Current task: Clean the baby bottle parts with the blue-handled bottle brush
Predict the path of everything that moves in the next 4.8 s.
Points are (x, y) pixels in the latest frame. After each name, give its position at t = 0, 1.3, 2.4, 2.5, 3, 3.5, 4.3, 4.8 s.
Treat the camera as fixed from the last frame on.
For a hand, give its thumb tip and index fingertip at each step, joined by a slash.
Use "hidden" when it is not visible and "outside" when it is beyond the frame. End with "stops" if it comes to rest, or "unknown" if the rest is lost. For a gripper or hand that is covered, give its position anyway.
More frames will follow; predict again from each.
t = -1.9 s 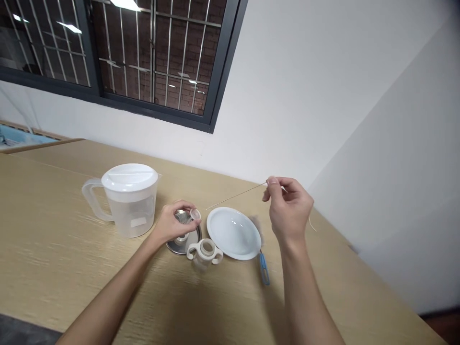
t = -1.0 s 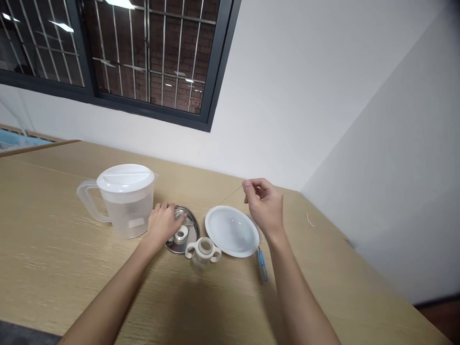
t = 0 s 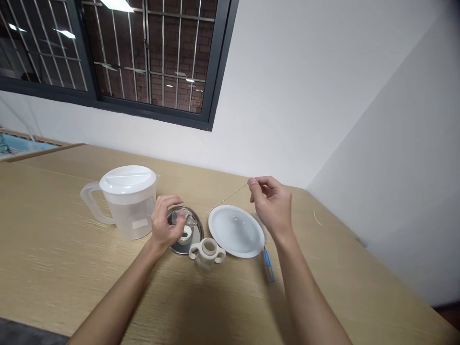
blue-handled bottle brush: (264, 249) (264, 249) (264, 249) (264, 249) (268, 249) (276, 231) (293, 210) (292, 210)
thin wire straw brush: (234, 194) (238, 193) (241, 226) stops
left hand: (181, 210)/(181, 203) (178, 210)/(186, 219) (191, 221)/(202, 218) (193, 221)/(203, 219) (197, 266)/(203, 234) (201, 277)/(210, 243) (199, 223)/(198, 221) (203, 242)/(197, 246)
right hand: (250, 179)/(250, 185) (252, 179)/(252, 185) (266, 215)/(264, 226) (269, 218)/(267, 231) (262, 260)/(275, 268) (276, 237)/(277, 247) (292, 219)/(286, 223) (290, 218)/(285, 222)

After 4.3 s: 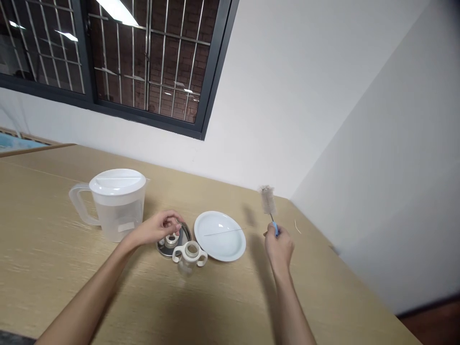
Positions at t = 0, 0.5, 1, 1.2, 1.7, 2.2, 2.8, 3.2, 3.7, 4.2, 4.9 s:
blue-handled bottle brush: (272, 217) (270, 217) (268, 216) (268, 217) (269, 213) (253, 210) (227, 227) (223, 232) (220, 232) stops
clear baby bottle with white handles: (190, 257) (190, 257) (189, 256) (190, 256) (190, 255) (181, 226) (176, 213) (176, 215) stops
left hand: (184, 226)/(185, 224) (187, 244)/(181, 248) (180, 274)/(192, 239) (182, 276)/(193, 242) (185, 273)/(191, 247) (184, 234)/(181, 218) (177, 219)/(180, 206) (173, 220)/(183, 209) (173, 223)/(182, 214) (176, 223)/(183, 217) (176, 223)/(184, 213)
right hand: (271, 225)/(267, 229) (270, 224)/(266, 228) (268, 224)/(265, 227) (268, 223)/(265, 227) (267, 222)/(267, 223) (255, 221)/(254, 219) (235, 234)/(233, 232) (232, 239)/(227, 238) (229, 240)/(224, 237) (228, 241)/(226, 251) (228, 241)/(225, 249)

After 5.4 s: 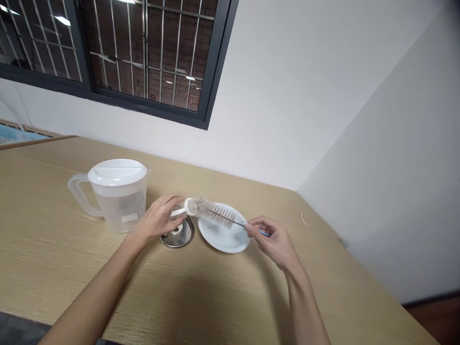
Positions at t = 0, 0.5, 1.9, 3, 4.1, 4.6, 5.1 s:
blue-handled bottle brush: (231, 220) (232, 217) (239, 209) (231, 227) (229, 233) (228, 234) (237, 230)
clear baby bottle with white handles: (180, 210) (181, 207) (174, 209) (176, 216) (181, 225) (185, 226) (174, 218)
left hand: (184, 215)/(188, 201) (188, 215)/(185, 193) (176, 194)/(177, 196) (184, 222)/(190, 206) (183, 227)/(193, 216) (189, 231)/(197, 219) (180, 226)/(186, 211)
right hand: (244, 226)/(243, 227) (247, 222)/(247, 225) (251, 215)/(251, 218) (245, 229)/(248, 233) (243, 234)/(249, 240) (243, 233)/(247, 237) (251, 233)/(254, 236)

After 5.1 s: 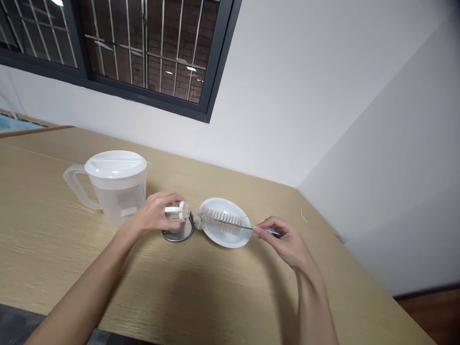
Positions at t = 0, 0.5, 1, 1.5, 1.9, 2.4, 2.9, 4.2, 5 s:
blue-handled bottle brush: (239, 226) (236, 224) (234, 224) (234, 228) (234, 228) (241, 228) (234, 230) (220, 231) (220, 233)
clear baby bottle with white handles: (174, 213) (179, 216) (177, 210) (183, 220) (186, 222) (184, 217) (184, 217) (186, 225) (188, 226)
left hand: (181, 220)/(186, 206) (183, 222)/(190, 207) (183, 218)/(187, 201) (186, 225)/(195, 212) (188, 224)/(197, 212) (189, 221)/(195, 209) (187, 221)/(194, 208) (190, 234)/(200, 219) (194, 237)/(200, 219)
right hand: (253, 229)/(256, 232) (251, 226)/(254, 230) (248, 228)/(254, 233) (249, 226)/(254, 232) (248, 225)/(255, 234) (256, 227)/(261, 234) (248, 231)/(255, 238) (233, 231)/(236, 235) (231, 231)/(233, 245)

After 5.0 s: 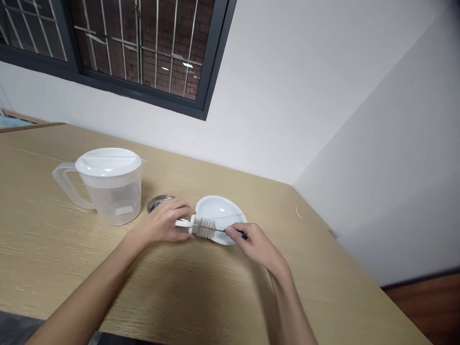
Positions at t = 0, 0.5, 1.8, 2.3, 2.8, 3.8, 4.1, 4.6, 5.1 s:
blue-handled bottle brush: (216, 230) (211, 225) (219, 225) (224, 233) (226, 233) (226, 236) (227, 239) (235, 247) (233, 244)
clear baby bottle with white handles: (184, 224) (176, 218) (183, 217) (183, 227) (183, 222) (182, 225) (183, 225) (188, 241) (187, 230)
left hand: (191, 235)/(197, 216) (184, 225)/(188, 211) (187, 224)/(194, 212) (188, 236)/(198, 223) (191, 226)/(200, 212) (189, 234)/(198, 219) (189, 236)/(197, 221) (190, 252)/(203, 239) (192, 243)/(200, 231)
right hand: (227, 228)/(230, 242) (225, 230)/(227, 240) (233, 224)/(235, 240) (239, 232)/(248, 250) (241, 235)/(248, 252) (242, 244)/(247, 247) (245, 244)/(250, 248) (254, 251)/(260, 257) (253, 253)/(259, 258)

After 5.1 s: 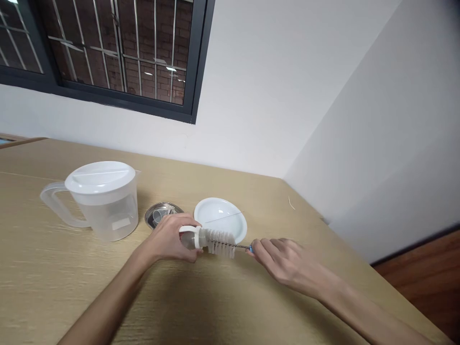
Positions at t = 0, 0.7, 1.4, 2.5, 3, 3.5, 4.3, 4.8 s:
blue-handled bottle brush: (235, 245) (238, 249) (242, 247) (247, 252) (241, 250) (231, 253) (220, 244) (209, 220)
clear baby bottle with white handles: (189, 238) (193, 243) (193, 238) (193, 244) (190, 244) (193, 247) (191, 242) (178, 224)
left hand: (195, 250)/(202, 237) (197, 252)/(206, 235) (201, 250)/(206, 232) (199, 254)/(208, 235) (197, 253)/(205, 235) (198, 254)/(206, 234) (198, 250)/(204, 232) (187, 228)/(189, 214)
right hand: (255, 251)/(261, 256) (257, 256)/(266, 261) (264, 254)/(272, 260) (268, 261)/(280, 270) (266, 265)/(266, 259) (262, 264)/(272, 274) (244, 251)/(244, 253) (314, 240)/(279, 232)

